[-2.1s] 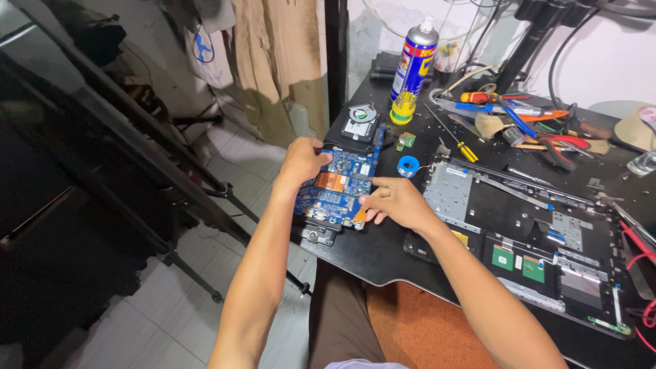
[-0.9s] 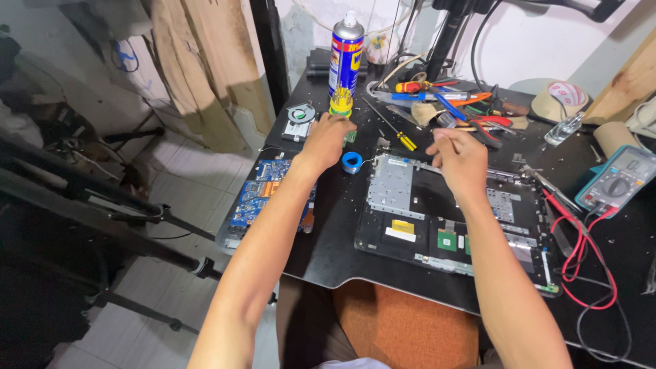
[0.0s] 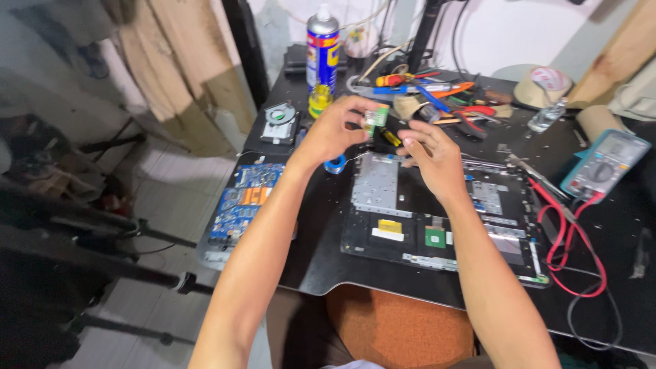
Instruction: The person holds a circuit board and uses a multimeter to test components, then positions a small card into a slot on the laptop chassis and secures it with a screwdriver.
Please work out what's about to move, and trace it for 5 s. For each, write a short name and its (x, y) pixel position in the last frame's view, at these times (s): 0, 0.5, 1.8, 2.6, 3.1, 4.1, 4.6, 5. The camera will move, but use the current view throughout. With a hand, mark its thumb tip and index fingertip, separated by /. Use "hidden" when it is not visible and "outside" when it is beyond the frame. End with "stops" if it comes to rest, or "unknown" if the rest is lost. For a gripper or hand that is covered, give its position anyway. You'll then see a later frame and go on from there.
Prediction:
small green circuit board: (375, 120) (489, 103) (508, 104) (501, 105) (495, 95) (495, 91) (488, 74) (482, 60)
red and black multimeter probes: (540, 186) (540, 186) (540, 186) (540, 186) (550, 176) (569, 155) (523, 84) (523, 80)
left hand: (365, 139)/(375, 111) (474, 119)/(499, 88) (490, 111)/(504, 89) (494, 108)/(502, 93) (487, 100)/(485, 89) (494, 97)/(496, 90) (498, 92)/(509, 73) (484, 83)/(474, 96)
right hand: (410, 140)/(411, 125) (497, 119)/(502, 101) (513, 122)/(502, 115) (502, 125)/(498, 111) (535, 132)/(537, 125) (572, 170)/(580, 162) (517, 105)/(512, 82) (519, 90)/(519, 71)

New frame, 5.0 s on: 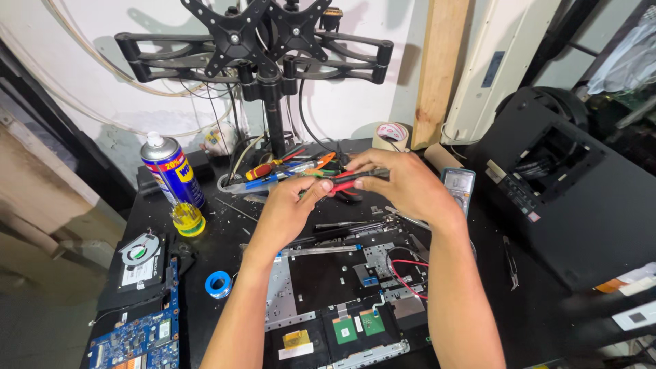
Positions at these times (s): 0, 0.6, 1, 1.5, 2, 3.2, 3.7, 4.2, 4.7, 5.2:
small green circuit board: (319, 165) (303, 150) (305, 150) (307, 149) (305, 147) (303, 155) (317, 156) stops
red and black multimeter probes: (354, 180) (339, 142) (347, 153) (342, 153) (361, 154) (362, 153) (359, 160) (352, 161) (348, 162) (356, 158)
left hand: (329, 184)/(328, 192) (309, 149)/(316, 178) (315, 156)/(325, 176) (306, 150)/(327, 171) (309, 153)/(329, 160) (310, 160)/(312, 138) (320, 168)/(321, 132) (319, 167)/(315, 130) (320, 167)/(315, 133) (317, 166)/(310, 133)
right hand: (356, 187)/(350, 170) (353, 141)/(370, 143) (345, 141)/(336, 133) (354, 150)/(343, 127) (374, 146)/(359, 138) (370, 145)/(361, 139) (369, 156)/(362, 150) (359, 157)/(355, 152) (354, 160)/(350, 155) (364, 154)/(360, 150)

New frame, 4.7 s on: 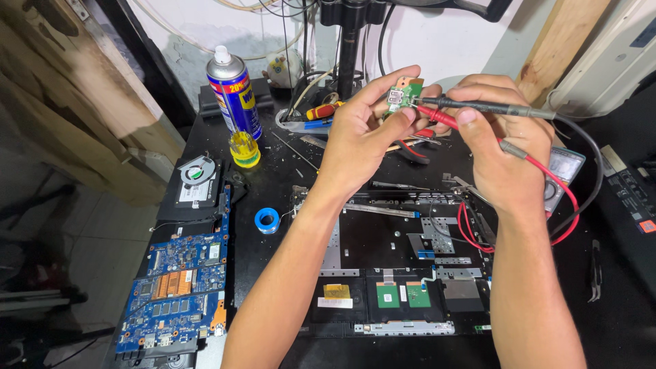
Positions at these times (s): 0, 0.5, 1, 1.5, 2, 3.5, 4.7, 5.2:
small green circuit board: (405, 95) (405, 97) (401, 92) (398, 84) (430, 76) (413, 74) (419, 71) (413, 72)
red and black multimeter probes: (454, 112) (465, 108) (471, 105) (468, 106) (464, 106) (445, 109) (459, 108) (458, 110)
left hand: (413, 112)/(415, 66) (409, 110)/(409, 65) (400, 96)/(400, 55) (391, 91)/(393, 56) (394, 92)/(406, 68) (393, 96)/(395, 85) (400, 96)/(402, 81) (395, 98)/(397, 84)
right hand: (463, 111)/(459, 103) (479, 105)/(473, 98) (486, 102)/(478, 96) (485, 103)/(478, 97) (478, 102)/(474, 89) (454, 112)/(454, 103) (457, 111)/(458, 82) (451, 113)/(453, 81)

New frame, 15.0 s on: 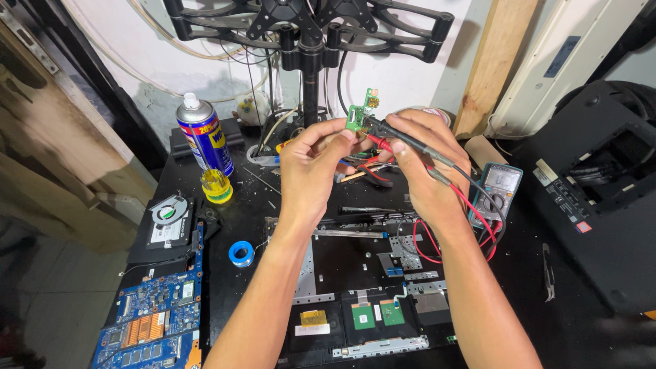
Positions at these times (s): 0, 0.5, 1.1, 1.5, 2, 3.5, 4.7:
small green circuit board: (361, 113) (361, 113) (361, 112) (362, 112) (341, 111) (352, 127) (333, 236)
red and black multimeter probes: (396, 141) (399, 143) (403, 143) (402, 142) (383, 147) (453, 189) (412, 252)
left hand: (347, 134)/(350, 123) (347, 134)/(350, 123) (347, 133)/(350, 123) (347, 133)/(348, 124) (327, 127)/(325, 121) (340, 142)/(350, 114) (319, 246)/(328, 213)
right hand: (395, 141)/(391, 121) (401, 143)/(399, 130) (403, 141)/(399, 128) (402, 141)/(400, 121) (394, 142)/(389, 132) (441, 190)/(453, 191) (347, 229)/(345, 220)

